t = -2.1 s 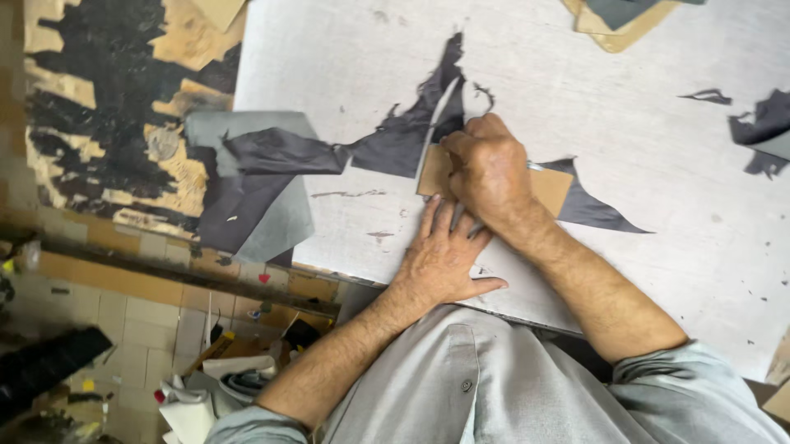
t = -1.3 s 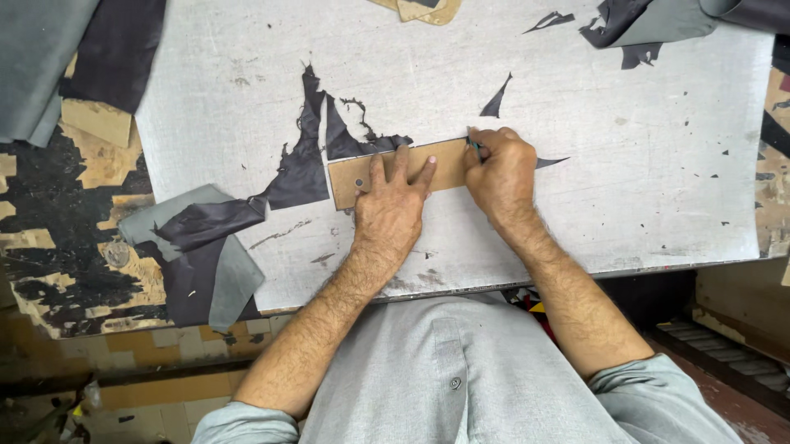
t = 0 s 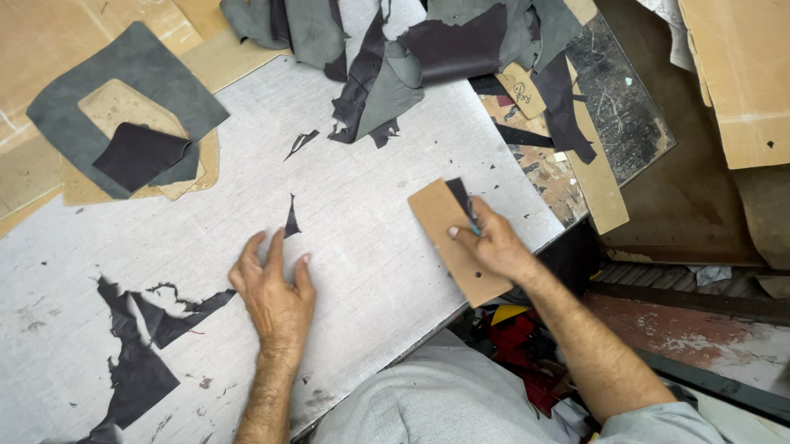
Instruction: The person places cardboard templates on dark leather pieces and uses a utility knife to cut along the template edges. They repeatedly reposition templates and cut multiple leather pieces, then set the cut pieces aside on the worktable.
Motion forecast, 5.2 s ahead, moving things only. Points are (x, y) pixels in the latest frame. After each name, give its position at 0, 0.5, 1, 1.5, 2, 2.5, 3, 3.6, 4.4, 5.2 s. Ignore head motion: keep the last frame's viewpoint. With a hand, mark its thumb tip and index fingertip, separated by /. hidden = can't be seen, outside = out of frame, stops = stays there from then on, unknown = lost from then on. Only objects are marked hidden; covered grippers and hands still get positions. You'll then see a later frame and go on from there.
teal utility knife: (475, 228) (607, 130) (457, 148) (142, 375) (275, 144) (465, 195) (412, 165) hidden hidden (434, 192)
brown rectangular cardboard template: (459, 243) (584, 154) (567, 150) stops
long ragged dark leather piece: (130, 395) (130, 395) (130, 395) outside (186, 317) (311, 286) (307, 265) (341, 236) (389, 398) (257, 300)
left hand: (304, 263)/(286, 237) (303, 242)/(276, 224) (441, 352)/(449, 334) outside outside (205, 381)/(154, 370) (194, 358)/(157, 359) (137, 332)/(147, 330) outside (87, 388)/(83, 397)
right hand: (453, 231)/(453, 217) (579, 141)/(582, 117) (430, 172)/(433, 160) (151, 412)/(92, 380) (244, 175)/(248, 163) (433, 239)/(431, 192) (383, 192)/(397, 186) (470, 187)/(475, 177) (530, 255)/(553, 247) (345, 305)/(357, 221)

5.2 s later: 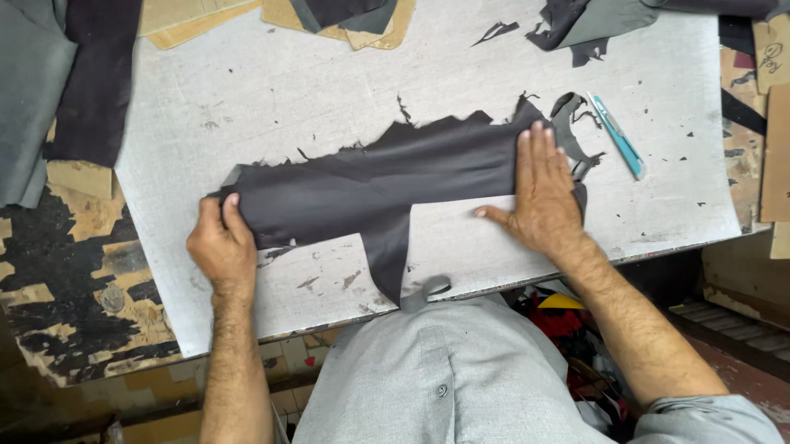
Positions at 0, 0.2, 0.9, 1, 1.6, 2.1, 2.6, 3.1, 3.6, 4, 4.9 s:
crumpled grey and black leather scrap: (592, 22) (592, 22) (592, 22) (592, 22) (592, 22) (592, 22) (592, 22) (592, 22) (592, 22) (586, 9) outside
left hand: (238, 196)/(232, 203) (249, 198)/(244, 198) (245, 201)/(232, 193) (243, 203)/(227, 191) (242, 206)/(235, 192) (241, 205)/(234, 188) (230, 197)/(218, 188) (226, 192)/(221, 196) (225, 193)/(220, 197) (222, 198)/(217, 205) (218, 189)/(210, 199)
right hand: (473, 216)/(520, 137) (444, 217)/(496, 134) (326, 226)/(299, 148) (316, 248)/(292, 161) (306, 304)/(285, 211) (462, 217)/(490, 132) (504, 94)/(540, 23) outside outside (598, 19)/outside (679, 1)/outside

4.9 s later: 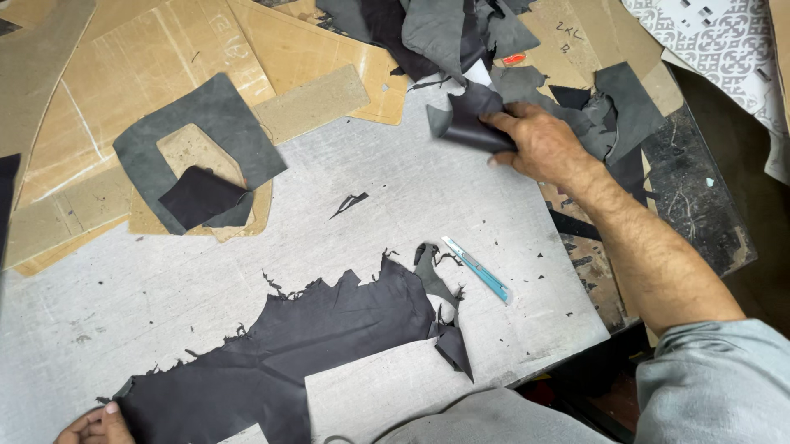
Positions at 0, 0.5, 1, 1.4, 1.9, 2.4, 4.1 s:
broad glossy dark leather piece: (479, 120) (500, 103) (482, 127) stops
left hand: (108, 394)/(100, 406) (115, 395)/(110, 404) (111, 391)/(101, 399) (112, 391)/(99, 401) (100, 397)/(88, 405) outside unknown
right hand: (493, 159)/(492, 114) (514, 64)/(519, 54) (338, 138)/(333, 70) (316, 139)/(326, 86) (317, 156)/(328, 114) (297, 151)/(310, 122) (326, 171)/(346, 110)

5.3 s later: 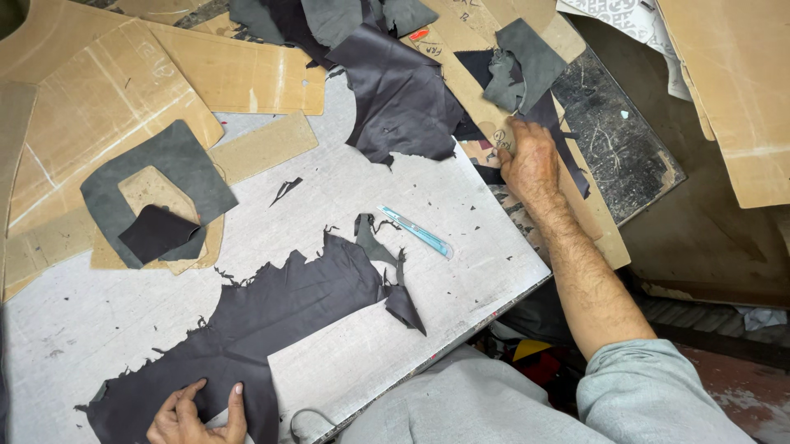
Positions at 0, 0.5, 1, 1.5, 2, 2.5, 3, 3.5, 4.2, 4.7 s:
long cardboard strip with red sticker: (467, 89) (475, 91) (512, 196) (474, 189) (333, 233) (333, 273) (334, 273) (331, 271) (332, 270) (324, 263)
broad glossy dark leather piece: (397, 96) (397, 96) (397, 96) (397, 96) (397, 96) (397, 96) (329, 160) (330, 37) stops
ragged grey leather piece: (522, 65) (522, 65) (522, 65) (522, 65) (522, 65) (522, 65) (522, 65) (522, 65) (434, 17) (359, 29)
left hand: (236, 384)/(201, 388) (237, 383)/(201, 386) (243, 380)/(206, 378) (242, 385)/(206, 382) (298, 328)/(281, 295) (322, 272)/(304, 257) (323, 276)/(305, 258) (323, 280)/(303, 260) stops
right hand: (499, 153)/(511, 122) (507, 134)/(502, 132) (521, 194)/(506, 203) (474, 214)/(469, 210) (418, 284)/(413, 285) (422, 123)/(431, 87) (349, 155)/(346, 147) (403, 33)/outside outside (341, 298)/(321, 237)

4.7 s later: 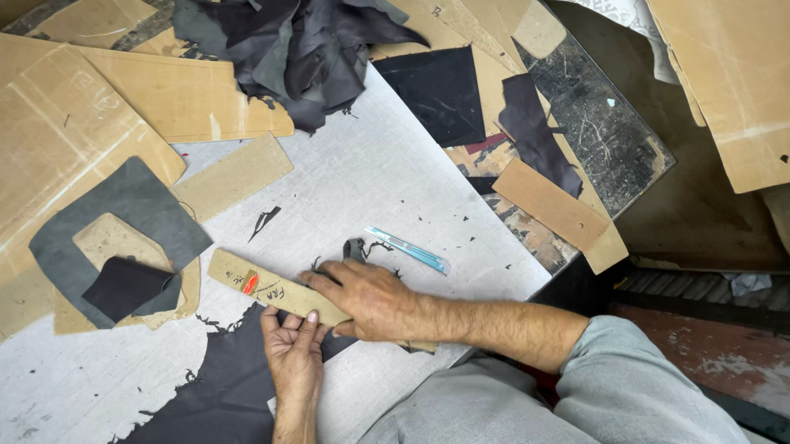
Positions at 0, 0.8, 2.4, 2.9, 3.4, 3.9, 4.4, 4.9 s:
long cardboard strip with red sticker: (315, 302) (442, 163) stops
pale five-sided cardboard template: (121, 247) (121, 247) (138, 240) (161, 250) (233, 295) (311, 342) (315, 335) (319, 335)
left hand: (312, 315)/(289, 295) (332, 314)/(318, 299) (150, 233)/(95, 216) (167, 251)/(119, 248) unknown
right hand: (337, 333)/(307, 271) (431, 195)/(430, 160) (332, 379)/(338, 292) (338, 371)/(353, 292) (343, 363)/(360, 292) (364, 344)/(361, 319) (373, 325)/(370, 314) (386, 326)/(388, 288)

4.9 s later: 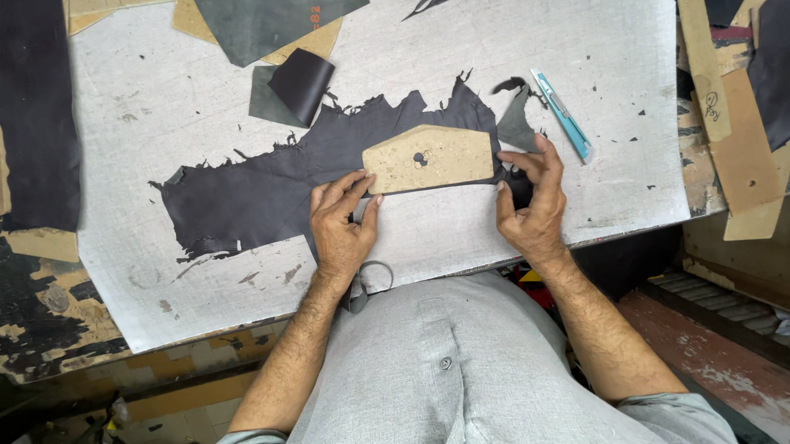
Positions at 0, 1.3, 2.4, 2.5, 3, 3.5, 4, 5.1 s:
teal utility knife: (562, 116) (562, 116) (366, 104) (358, 82) hidden hidden hidden (498, 219)
left hand: (379, 200)/(371, 178) (477, 256)/(453, 176) (497, 252)/(475, 176) (495, 251)/(472, 176) (493, 253)/(472, 182) (490, 256)/(470, 182) (476, 270)/(466, 184) (422, 177)/(464, 153)
right hand: (498, 183)/(535, 139) (526, 140)/(540, 130) (399, 169)/(380, 176) (399, 136)/(373, 148) (390, 143)/(399, 144) (433, 124)/(417, 125) (448, 127)/(443, 127) (498, 209)/(497, 194)

